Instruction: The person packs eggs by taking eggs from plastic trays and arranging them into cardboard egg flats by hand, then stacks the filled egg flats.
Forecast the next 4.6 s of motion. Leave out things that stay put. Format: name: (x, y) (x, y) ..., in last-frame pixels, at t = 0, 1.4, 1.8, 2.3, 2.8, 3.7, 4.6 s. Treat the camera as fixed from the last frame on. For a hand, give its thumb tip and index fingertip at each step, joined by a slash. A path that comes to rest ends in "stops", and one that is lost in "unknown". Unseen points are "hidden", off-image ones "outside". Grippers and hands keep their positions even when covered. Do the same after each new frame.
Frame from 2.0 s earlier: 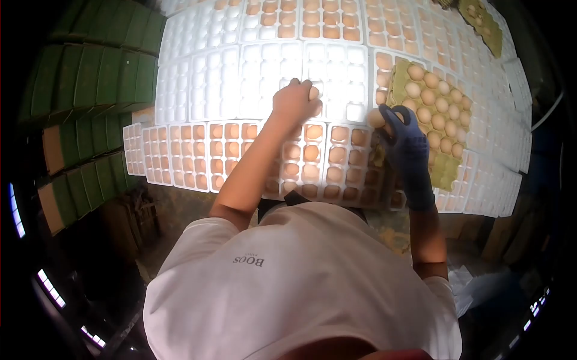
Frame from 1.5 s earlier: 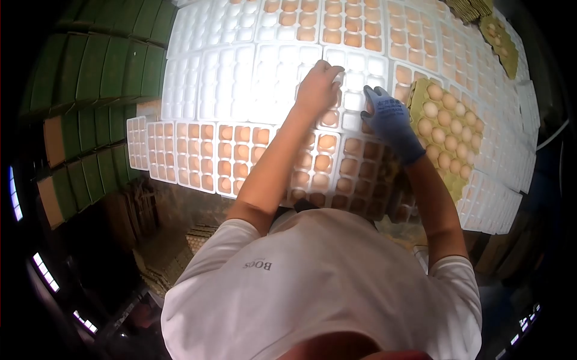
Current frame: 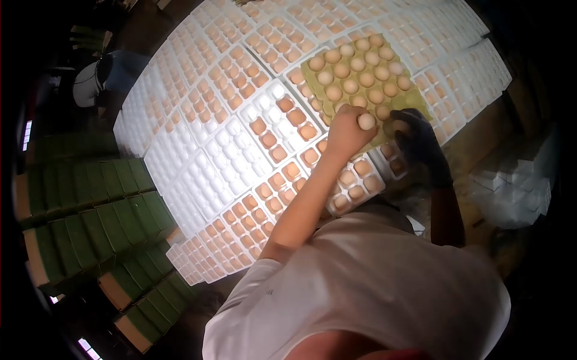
handful of eggs: (366, 121) (340, 94) (327, 93) (239, 111) (259, 119) (267, 113) hidden
handful of eggs: (399, 128) (411, 84) (405, 82) (273, 81) (256, 100) hidden hidden
left hand: (370, 125)/(366, 119) (344, 101)/(340, 87) (334, 97)/(324, 87) (246, 109)/(237, 109) (275, 122)/(264, 119) (270, 109)/(262, 104) (272, 115)/(271, 109)
right hand: (399, 132)/(396, 111) (411, 88)/(413, 70) (408, 88)/(404, 71) (285, 84)/(275, 70) (261, 103)/(246, 91) (286, 127)/(279, 114) (278, 145)/(278, 125)

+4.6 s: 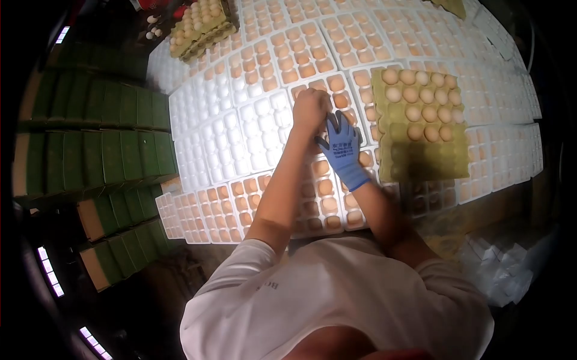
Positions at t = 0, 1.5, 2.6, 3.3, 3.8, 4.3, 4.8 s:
handful of eggs: hidden (421, 118) (387, 87) (420, 117) (316, 161) (253, 156) hidden
handful of eggs: hidden (494, 135) (483, 155) (449, 114) (426, 121) (285, 147) hidden
left hand: (326, 106)/(326, 100) (424, 144)/(429, 136) (389, 83)/(389, 80) (417, 122)/(424, 115) (327, 162)/(315, 152) (258, 161)/(250, 152) (257, 128)/(252, 115)
right hand: (319, 138)/(327, 118) (488, 130)/(489, 117) (477, 152)/(489, 135) (447, 127)/(450, 103) (418, 130)/(423, 111) (284, 150)/(277, 135) (269, 126)/(268, 111)

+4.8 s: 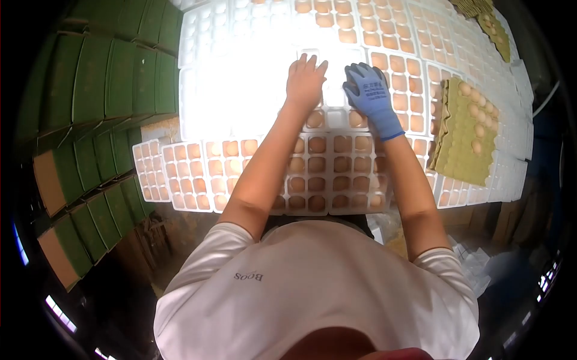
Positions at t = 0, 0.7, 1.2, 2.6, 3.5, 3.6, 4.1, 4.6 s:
handful of eggs: hidden (488, 120) (481, 98) (493, 102) (310, 45) (312, 46) (335, 72) (333, 81)
handful of eggs: hidden (479, 147) (509, 150) (500, 115) (371, 56) (354, 57) (354, 55) hidden
left hand: (325, 80)/(323, 62) (476, 124)/(480, 114) (481, 97)/(472, 88) (483, 108)/(488, 96) (318, 56)/(306, 42) (321, 59)/(310, 43) (338, 87)/(333, 71) (337, 129)/(342, 120)
right hand: (348, 83)/(350, 65) (474, 143)/(483, 142) (509, 152)/(507, 143) (499, 122)/(502, 108) (375, 62)/(374, 45) (362, 63)/(356, 48) (353, 56)/(357, 38) (362, 94)/(364, 80)

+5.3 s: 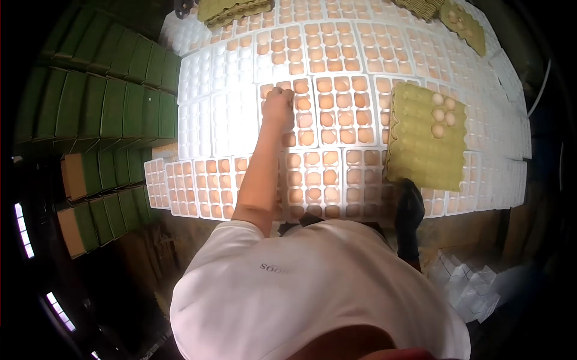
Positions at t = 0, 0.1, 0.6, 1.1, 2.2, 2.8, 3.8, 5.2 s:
handful of eggs: hidden hidden (436, 130) (442, 117) (431, 103) (445, 117) (387, 167) (187, 150)
handful of eggs: hidden hidden (445, 118) (479, 121) (473, 169) (462, 210) (449, 223) (245, 144)
left hand: (288, 105)/(291, 102) (289, 101)/(290, 97) (417, 130)/(417, 122) (452, 114)/(451, 108) (446, 95)/(447, 98) (451, 125)/(450, 117) (396, 172)/(393, 163) (180, 156)/(175, 149)
right hand: (406, 194)/(406, 184) (415, 199)/(416, 190) (448, 129)/(455, 113) (487, 124)/(488, 111) (481, 171)/(480, 160) (476, 193)/(473, 184) (443, 223)/(444, 219) (238, 161)/(239, 145)

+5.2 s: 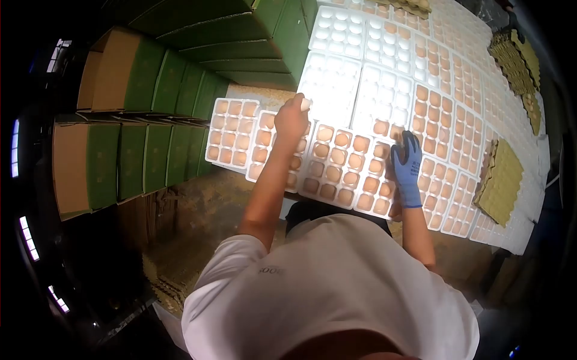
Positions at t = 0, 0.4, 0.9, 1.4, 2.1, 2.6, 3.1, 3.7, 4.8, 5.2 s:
green cardboard egg flat: (499, 182) (499, 182) (499, 182) (492, 179) (523, 163) stops
handful of eggs: (305, 105) (322, 112) (310, 109) (310, 109) (310, 109) (310, 109) (310, 109) hidden hidden hidden
handful of eggs: hidden hidden hidden hidden (486, 196) (488, 194) (470, 200) hidden (487, 206) (493, 191)
handful of eggs: hidden hidden hidden hidden (504, 216) (503, 217) (507, 235) (527, 227) (514, 223) (503, 211)
left hand: (306, 109)/(301, 98) (328, 120)/(324, 105) (357, 111)/(362, 96) (476, 166)/(474, 152) (508, 165)/(511, 152) (482, 203)/(488, 200) (477, 193)/(476, 199) (486, 214)/(491, 200) (490, 198)/(491, 199) (494, 195)/(496, 186)
right hand: (394, 147)/(404, 133) (412, 203)/(421, 192) (432, 236)/(438, 231) (505, 207)/(504, 208) (515, 218)/(518, 221) (500, 220)/(508, 213) (509, 242)/(512, 230) (531, 219)/(532, 216) (518, 222)/(517, 213) (501, 221)/(504, 211)

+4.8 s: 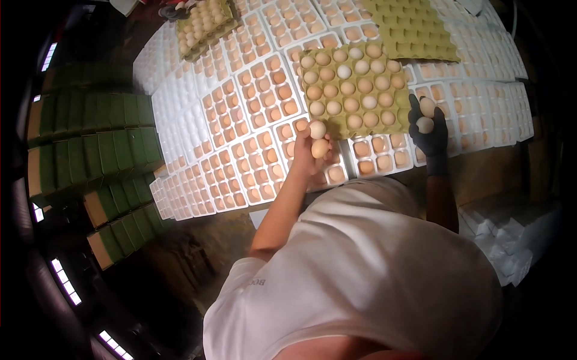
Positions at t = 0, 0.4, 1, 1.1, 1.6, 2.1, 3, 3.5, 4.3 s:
handful of eggs: (318, 139) (318, 113) (319, 104) (312, 105) (184, 159) (188, 149) hidden hidden hidden
handful of eggs: (426, 115) (391, 113) (389, 115) (401, 107) (229, 132) (190, 140) hidden hidden hidden
handful of eggs: hidden hidden hidden hidden hidden hidden hidden (319, 91) (308, 78)
handful of eggs: hidden hidden hidden hidden hidden hidden hidden (394, 82) (380, 80)
left hand: (310, 127)/(322, 124) (326, 115)/(318, 103) (319, 116)/(318, 104) (314, 115)/(311, 103) (186, 157)/(184, 155) (191, 147)/(185, 142) (194, 118)/(185, 113) (334, 113)/(334, 105) (314, 93)/(315, 90)
right hand: (427, 110)/(418, 97) (398, 128)/(390, 112) (396, 123)/(388, 103) (400, 114)/(403, 96) (225, 146)/(226, 126) (190, 142)/(184, 137) (289, 141)/(287, 123) (393, 88)/(391, 76) (380, 88)/(375, 64)

